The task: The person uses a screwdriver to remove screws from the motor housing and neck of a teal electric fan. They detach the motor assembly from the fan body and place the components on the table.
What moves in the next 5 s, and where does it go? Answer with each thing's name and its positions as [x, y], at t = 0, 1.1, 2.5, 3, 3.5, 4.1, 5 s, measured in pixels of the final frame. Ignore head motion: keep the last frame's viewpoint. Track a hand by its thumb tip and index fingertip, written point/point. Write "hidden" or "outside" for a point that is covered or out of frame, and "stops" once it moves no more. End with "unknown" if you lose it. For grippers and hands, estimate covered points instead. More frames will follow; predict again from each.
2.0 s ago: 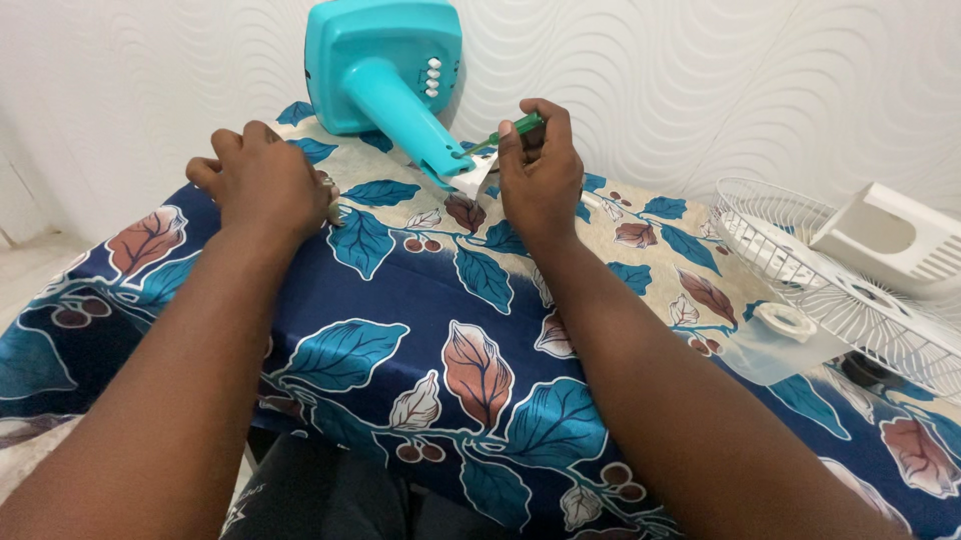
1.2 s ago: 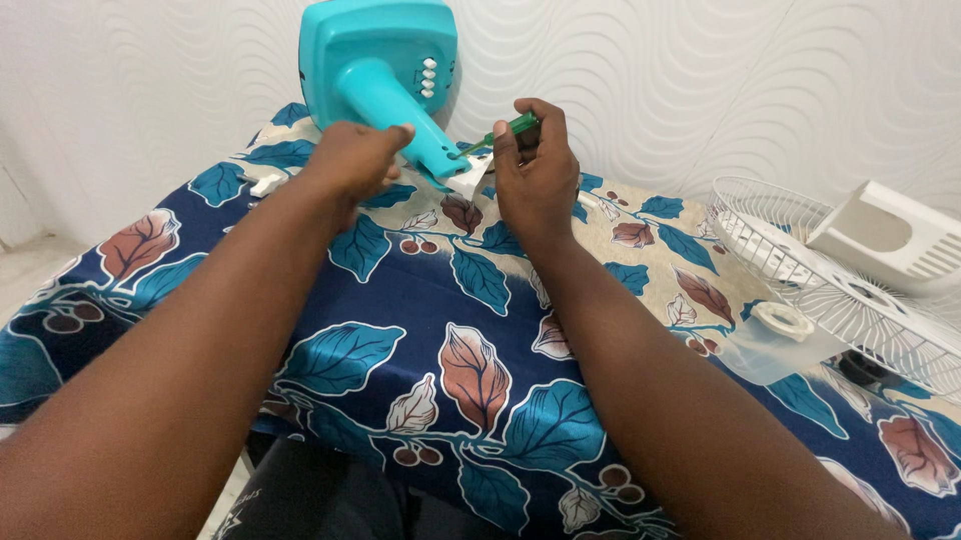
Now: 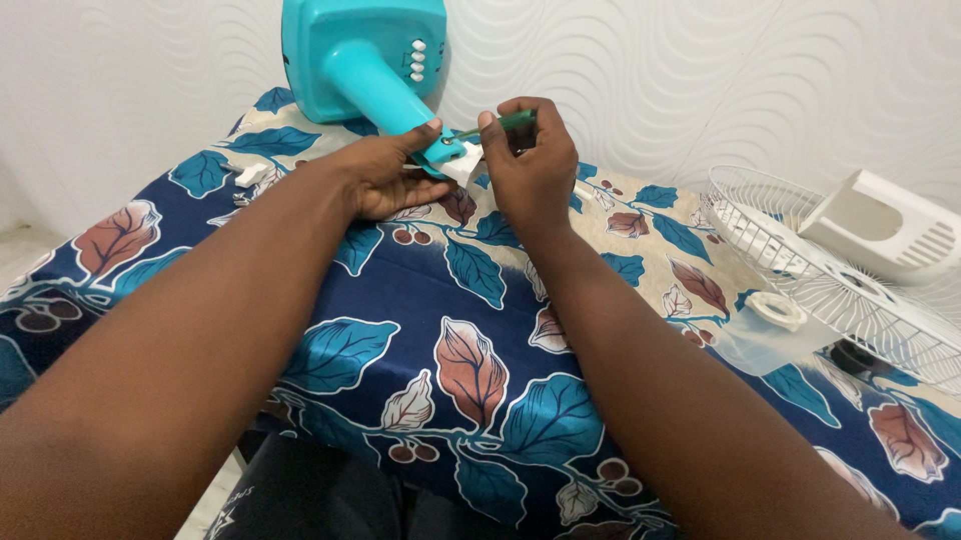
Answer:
green-handled screwdriver: [503, 123] [505, 124] [448, 178] [449, 178] [461, 165] [490, 136] [500, 129]
left hand: [439, 123]/[447, 155] [438, 119]/[451, 161] [420, 119]/[405, 134] [431, 145]/[437, 133] [442, 148]/[441, 140] [427, 140]/[426, 120] [430, 119]/[435, 153]
right hand: [484, 114]/[502, 113] [490, 122]/[504, 111] [434, 184]/[445, 162] [436, 186]/[445, 164] [443, 166]/[455, 153] [456, 141]/[464, 138] [472, 121]/[474, 128]

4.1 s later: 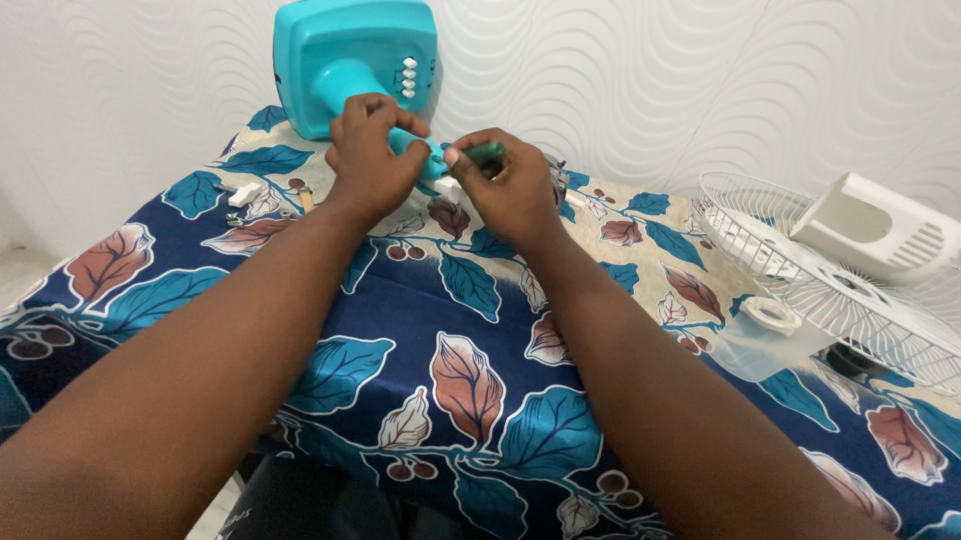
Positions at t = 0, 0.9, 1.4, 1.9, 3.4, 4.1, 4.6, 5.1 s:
green-handled screwdriver: [480, 153] [490, 146] [492, 145] [488, 144] [453, 197] [448, 216] [460, 183] [484, 159]
left hand: [419, 157]/[418, 138] [422, 137]/[428, 170] [431, 140]/[434, 172] [429, 141]/[436, 162] [432, 163]/[435, 154] [432, 162]/[436, 153] [436, 162]/[436, 146] [459, 156]/[450, 149]
right hand: [447, 160]/[456, 156] [462, 140]/[465, 146] [465, 138]/[467, 144] [459, 139]/[462, 144] [435, 205]/[441, 177] [441, 192]/[436, 179] [453, 186]/[445, 174] [458, 155]/[466, 146]

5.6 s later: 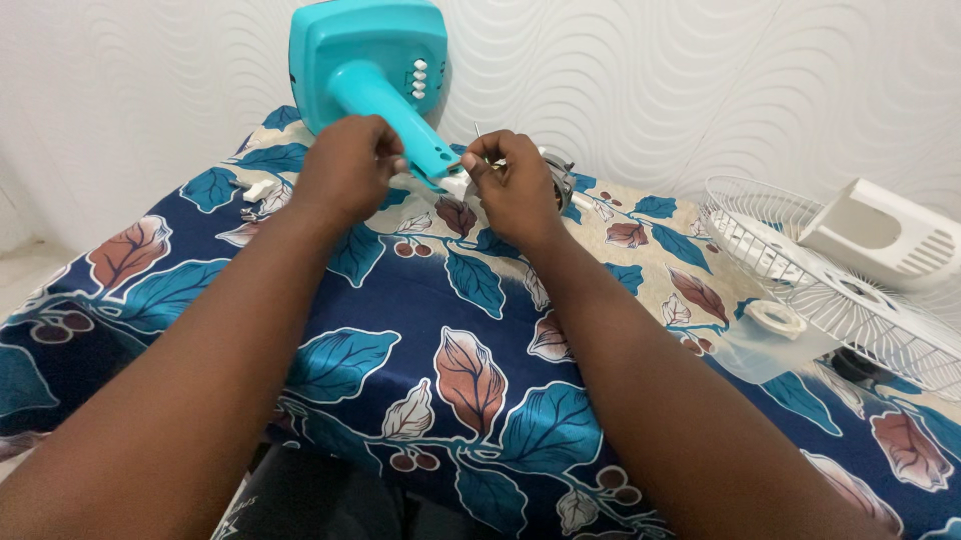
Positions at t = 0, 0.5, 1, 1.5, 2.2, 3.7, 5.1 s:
green-handled screwdriver: [490, 160] [483, 165] [480, 160] [476, 202] [478, 166] [489, 155] [491, 155]
long metal bolt: [455, 165] [450, 171] [454, 168] [451, 151] [455, 146] [467, 137] [470, 139]
small metal nut: hidden hidden hidden [444, 142] [448, 137] [461, 131] [465, 133]
left hand: [398, 164]/[389, 154] [304, 209]/[276, 196] [422, 153]/[419, 156] [437, 142]/[441, 128] [442, 141]/[442, 133] [450, 134]/[446, 129] [455, 148]/[448, 124]

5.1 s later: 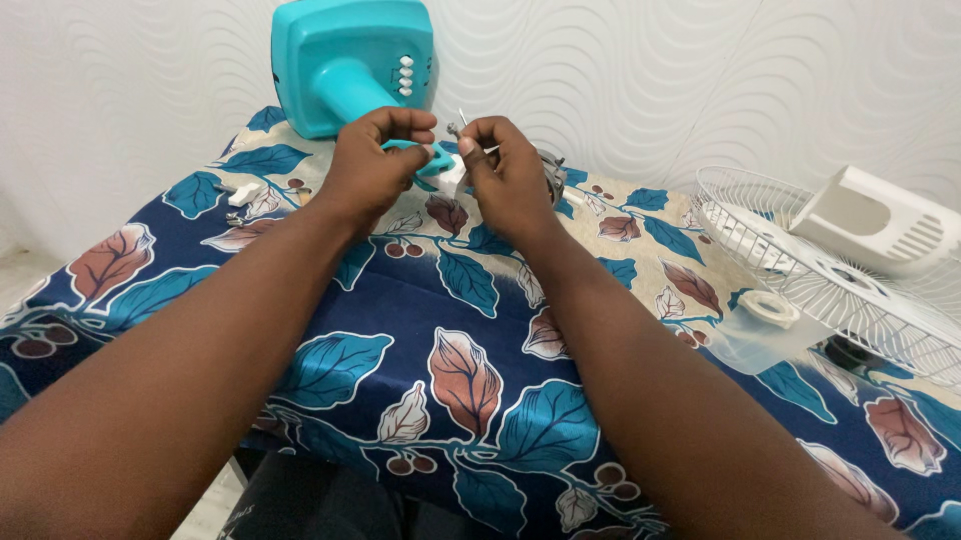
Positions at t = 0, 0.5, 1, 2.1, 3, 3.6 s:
left hand: [441, 145]/[434, 121] [438, 149]/[433, 122] [436, 146]/[433, 135] [443, 144]/[435, 147] stops

